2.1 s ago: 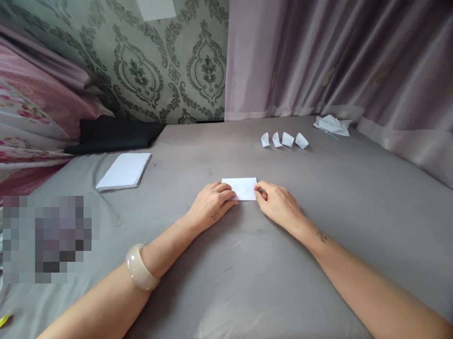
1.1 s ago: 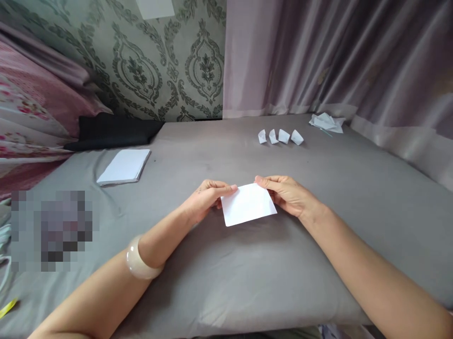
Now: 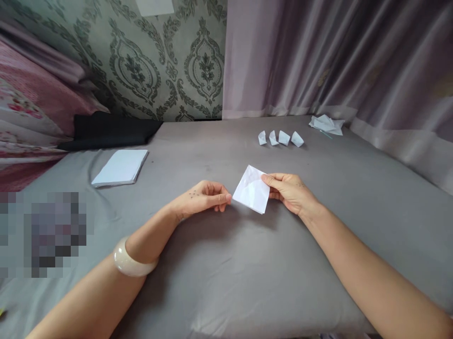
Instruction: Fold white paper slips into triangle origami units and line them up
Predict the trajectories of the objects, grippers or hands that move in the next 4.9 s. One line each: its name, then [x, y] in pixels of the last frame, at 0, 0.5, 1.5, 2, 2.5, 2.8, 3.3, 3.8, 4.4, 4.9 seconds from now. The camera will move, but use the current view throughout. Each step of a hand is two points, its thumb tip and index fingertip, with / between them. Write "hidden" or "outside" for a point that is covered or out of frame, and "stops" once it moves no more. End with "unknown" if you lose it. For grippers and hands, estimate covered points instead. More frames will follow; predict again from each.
white folded paper slip: [252, 189] [236, 185] [231, 182] stops
left hand: [233, 197]/[229, 203] [225, 190]/[236, 186] [225, 190]/[226, 193] [224, 184]/[221, 193] [222, 182]/[220, 193] [222, 182]/[219, 193] [223, 182]/[218, 194] [222, 183]/[221, 185] [221, 187]/[225, 185] [215, 188]/[225, 185]
right hand: [260, 177]/[258, 179] [251, 178]/[252, 166] [241, 186]/[240, 193] [239, 179]/[247, 189] [239, 179]/[247, 187] [239, 179]/[247, 187] [239, 179]/[247, 187] [240, 180]/[247, 183] [241, 194]/[231, 189] [229, 203]/[224, 190]

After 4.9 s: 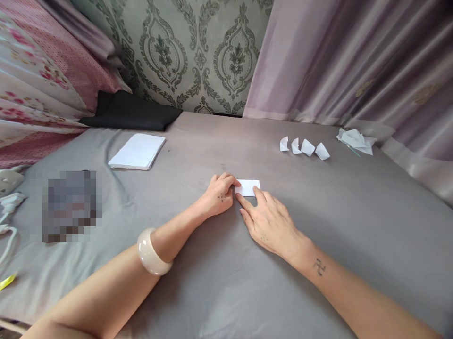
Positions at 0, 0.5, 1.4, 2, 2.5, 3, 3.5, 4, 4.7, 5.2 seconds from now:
left hand: [229, 190]/[240, 188] [239, 193]/[241, 190] [241, 189]/[242, 190] [230, 198]/[240, 187] [235, 200]/[243, 199] [238, 195]/[240, 198] [237, 191]/[238, 196] stops
right hand: [244, 210]/[239, 194] [258, 205]/[255, 205] [261, 192]/[266, 171] [261, 192]/[252, 193] [263, 198]/[251, 200] [257, 192]/[252, 198] [256, 188]/[257, 196] stops

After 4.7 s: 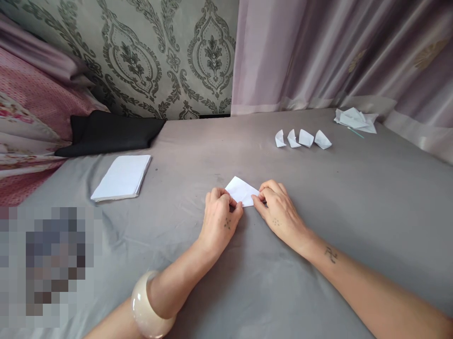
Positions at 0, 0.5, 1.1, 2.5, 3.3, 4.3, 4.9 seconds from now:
white folded paper slip: [241, 192] [241, 191] [243, 192] [241, 194] [235, 204] [238, 198] [238, 197]
left hand: [239, 203]/[236, 210] [238, 204]/[236, 209] [238, 204]/[248, 199] [225, 193]/[226, 185] [229, 224]/[232, 203] [238, 209]/[237, 213] [237, 204]/[233, 209]
right hand: [255, 197]/[259, 205] [255, 197]/[259, 204] [256, 199]/[264, 201] [240, 229]/[232, 211] [250, 221]/[239, 211] [259, 220]/[245, 220] [261, 219]/[247, 219]

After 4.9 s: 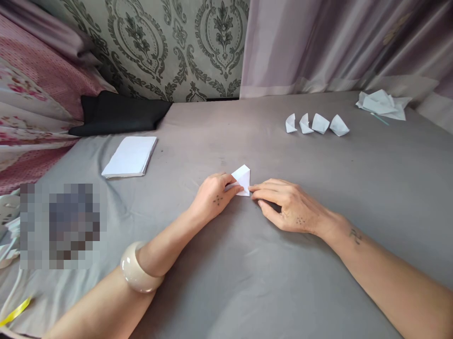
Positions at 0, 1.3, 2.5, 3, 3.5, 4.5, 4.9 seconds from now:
left hand: [240, 187]/[235, 192] [234, 184]/[230, 190] [253, 214]/[248, 194] [240, 215]/[230, 192] [230, 196]/[233, 199] [239, 190]/[233, 177] [237, 189]/[233, 179]
right hand: [263, 202]/[249, 201] [261, 203]/[245, 203] [259, 205]/[243, 202] [259, 203]/[241, 200] [235, 227]/[237, 203] [251, 186]/[245, 172] [252, 187]/[245, 175]

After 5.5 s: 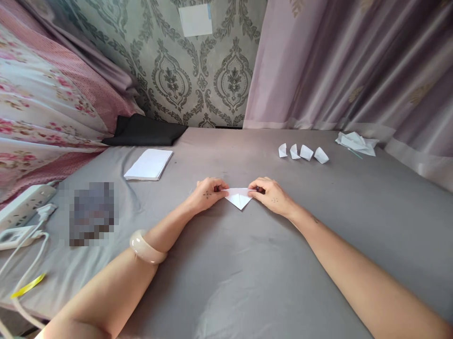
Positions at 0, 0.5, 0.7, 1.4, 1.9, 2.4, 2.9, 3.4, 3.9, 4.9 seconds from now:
left hand: [228, 192]/[228, 193] [227, 192]/[229, 196] [226, 192]/[228, 196] [221, 204]/[229, 199] [223, 206]/[225, 209] [225, 201]/[222, 206] [233, 197]/[228, 193] [240, 195]/[238, 195] [230, 191]/[233, 195] [228, 193]/[226, 198]
right hand: [249, 192]/[248, 194] [251, 193]/[247, 196] [255, 193]/[247, 197] [257, 200]/[248, 199] [238, 207]/[236, 194] [257, 199]/[258, 205] [250, 196]/[244, 185] [251, 195]/[249, 195] [256, 190]/[250, 196] [255, 194]/[259, 201]

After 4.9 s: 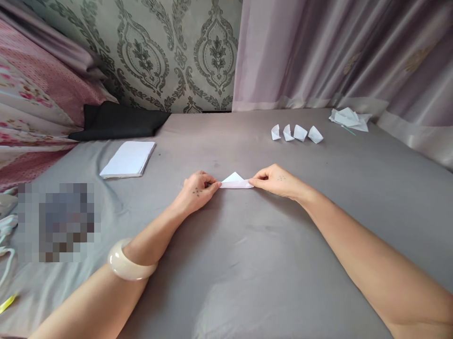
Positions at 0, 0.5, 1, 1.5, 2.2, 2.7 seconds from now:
left hand: [221, 183]/[219, 188] [220, 183]/[216, 188] [221, 182]/[214, 189] [219, 184]/[214, 191] [218, 185]/[235, 181] [226, 191]/[240, 189]
right hand: [249, 181]/[254, 188] [250, 183]/[258, 190] [250, 184]/[260, 191] [250, 185]/[259, 191] [251, 187]/[259, 191] [248, 187]/[239, 191]

